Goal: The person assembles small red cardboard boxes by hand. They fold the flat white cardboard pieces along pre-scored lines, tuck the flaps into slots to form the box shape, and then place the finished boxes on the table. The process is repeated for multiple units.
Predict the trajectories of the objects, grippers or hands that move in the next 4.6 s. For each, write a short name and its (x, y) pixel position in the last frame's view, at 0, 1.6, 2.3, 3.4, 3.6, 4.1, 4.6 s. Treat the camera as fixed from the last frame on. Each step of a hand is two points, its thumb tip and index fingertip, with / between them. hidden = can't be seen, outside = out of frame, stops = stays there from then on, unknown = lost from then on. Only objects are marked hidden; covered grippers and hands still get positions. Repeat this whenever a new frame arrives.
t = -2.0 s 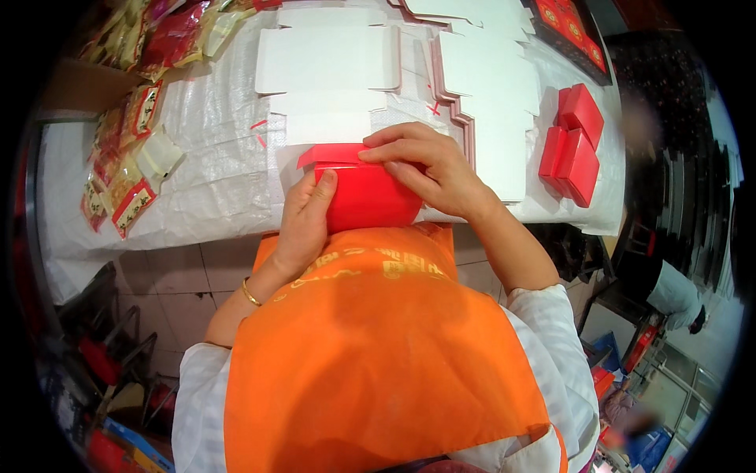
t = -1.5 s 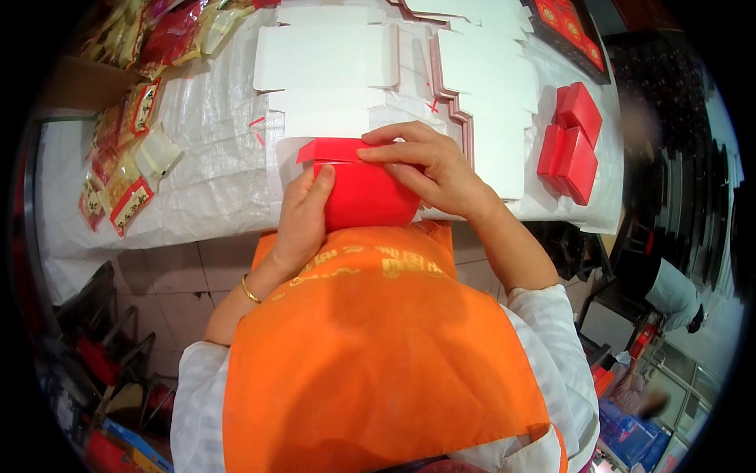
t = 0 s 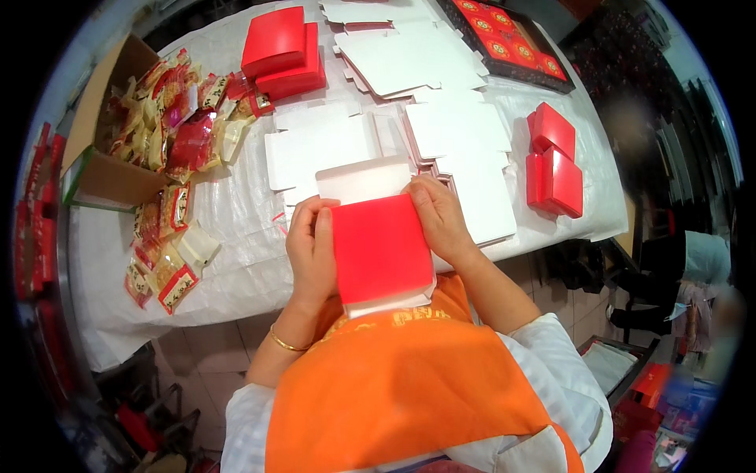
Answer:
red cardboard box: (380, 246) (388, 269) (389, 272) (395, 278) (395, 278) (398, 278) (389, 280)
left hand: (325, 212)/(335, 203) (338, 222)/(355, 212) (338, 248)/(335, 251) (337, 250)/(354, 233) (341, 246)/(357, 233) (356, 245)/(373, 232) (361, 258)/(373, 238)
right hand: (410, 190)/(405, 189) (426, 220)/(419, 197) (454, 232)/(431, 239) (451, 234)/(430, 226) (449, 241)/(428, 228) (451, 253)/(426, 241) (434, 256)/(415, 243)

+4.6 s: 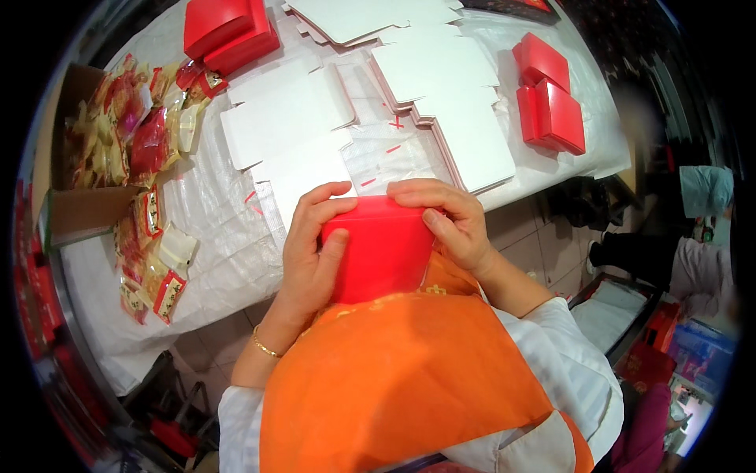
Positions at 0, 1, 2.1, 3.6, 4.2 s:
red cardboard box: (377, 248) (370, 245) (360, 248) (354, 256) (354, 263)
left hand: (342, 229)/(352, 204) (319, 215)/(328, 187) (303, 215)/(310, 207) (356, 199)/(382, 181) (359, 204)/(381, 186)
right hand: (426, 214)/(401, 202) (401, 183)/(373, 177) (389, 208)/(380, 173) (386, 221)/(387, 197) (391, 215)/(378, 208)

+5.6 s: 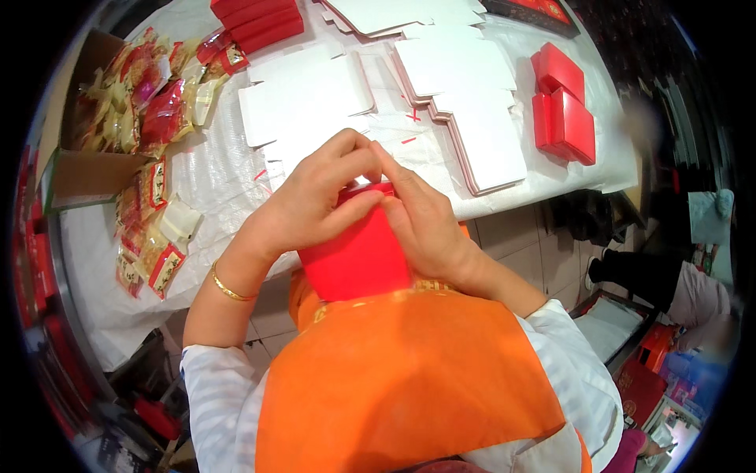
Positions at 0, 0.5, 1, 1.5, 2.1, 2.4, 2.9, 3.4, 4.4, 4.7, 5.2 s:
red cardboard box: (357, 248) (368, 136) (323, 164) (328, 161) (321, 164) (327, 168) (253, 183) (273, 234) (280, 243) (287, 240) (264, 240)
left hand: (365, 196)/(382, 177) (310, 224)/(296, 188) (261, 170)/(251, 161) (270, 178)/(258, 165) (268, 190)/(247, 172) (289, 166)/(245, 143) (245, 217)/(222, 206) (278, 252)/(232, 212) (266, 273)/(224, 225) (271, 269)/(246, 229) (251, 266)/(223, 247)
right hand: (384, 202)/(376, 150) (438, 111)/(424, 95) (395, 152)/(389, 140) (412, 137)/(382, 116) (388, 152)/(374, 112) (383, 164)/(377, 121) (314, 192)/(317, 157) (274, 196)/(250, 183) (256, 183)/(286, 174) (222, 151)/(245, 159) (178, 128)/(179, 93)

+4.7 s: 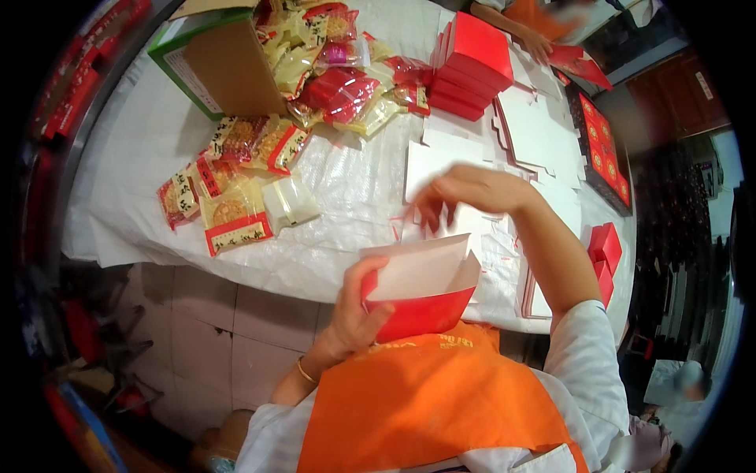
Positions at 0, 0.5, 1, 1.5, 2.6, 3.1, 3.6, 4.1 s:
red cardboard box: (419, 293) (379, 276) (394, 269) (448, 288) (481, 299) (481, 303) (482, 301) (497, 309)
red wrapped mooncake packet: (340, 93) (326, 94) (335, 84) (513, 247) (508, 290) (501, 298) (503, 297) hidden
left hand: (393, 309)/(376, 260) (359, 293)/(323, 255) (377, 283)/(336, 242) (431, 291)/(408, 237) (468, 278)/(470, 270) (457, 287)/(451, 284) (454, 279)/(453, 282) (467, 305)/(483, 288)
right hand: (421, 191)/(416, 205) (329, 111)/(349, 81) (336, 97)/(324, 80) (496, 258)/(494, 228) (515, 299)/(501, 283) (517, 305)/(502, 301) (509, 298)/(510, 281) (521, 314)/(513, 291)

